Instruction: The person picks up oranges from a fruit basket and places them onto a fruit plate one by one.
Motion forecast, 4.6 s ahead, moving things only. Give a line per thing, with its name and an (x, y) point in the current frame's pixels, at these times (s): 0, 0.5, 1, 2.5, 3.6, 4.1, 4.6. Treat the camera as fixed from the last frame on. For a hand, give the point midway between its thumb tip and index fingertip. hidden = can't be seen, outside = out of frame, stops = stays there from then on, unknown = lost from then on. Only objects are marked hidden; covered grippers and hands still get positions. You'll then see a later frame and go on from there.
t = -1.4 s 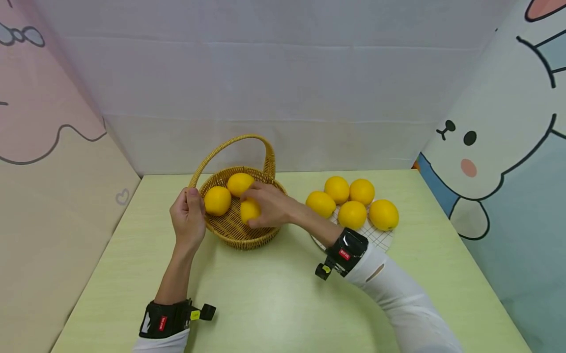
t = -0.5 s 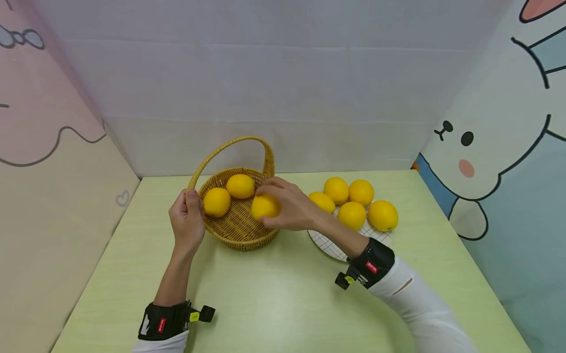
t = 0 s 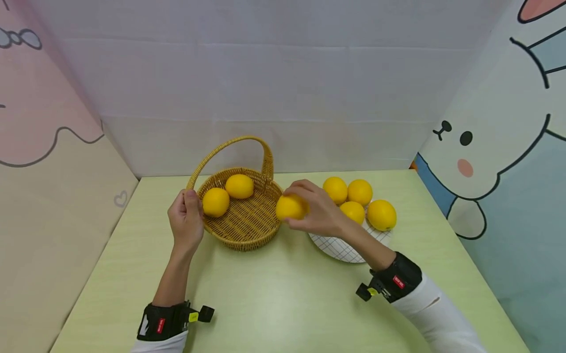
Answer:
yellow orange: (290, 208) (321, 209) (352, 218) (375, 240) stops
right hand: (284, 209) (314, 211) (349, 218) (370, 237) (370, 232) (370, 224) (367, 223)

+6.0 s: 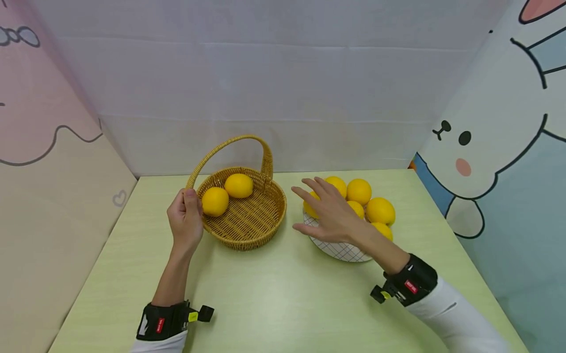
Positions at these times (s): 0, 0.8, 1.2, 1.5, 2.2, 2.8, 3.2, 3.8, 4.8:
right hand: (293, 207) (249, 198) (234, 194) (226, 192) (222, 188) (228, 193) (234, 193) (236, 193) (228, 193)

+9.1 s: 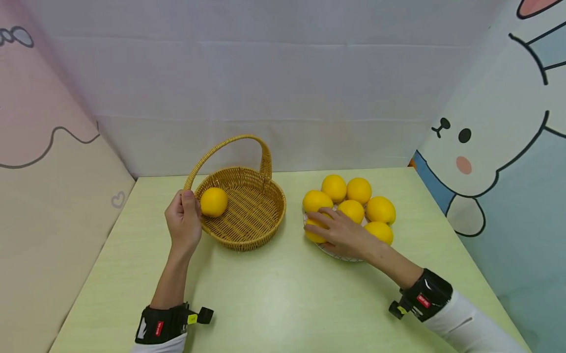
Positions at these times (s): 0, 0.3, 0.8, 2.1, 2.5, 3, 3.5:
right hand: (312, 237) (314, 237) (316, 233) (306, 224) (294, 221) (268, 214) (239, 201)

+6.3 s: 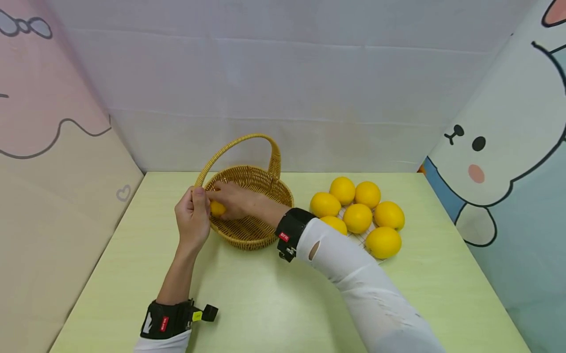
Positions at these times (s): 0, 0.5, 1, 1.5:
yellow orange: (218, 205) (227, 194) (239, 191) (254, 195)
right hand: (210, 209) (221, 195) (233, 194) (248, 197)

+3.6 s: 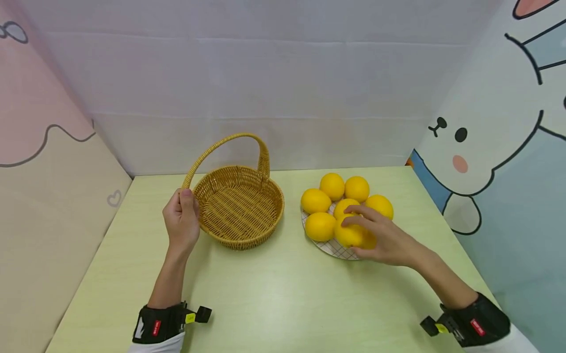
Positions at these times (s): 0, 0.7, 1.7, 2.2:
yellow orange: (351, 231) (350, 240) stops
right hand: (348, 239) (345, 247) stops

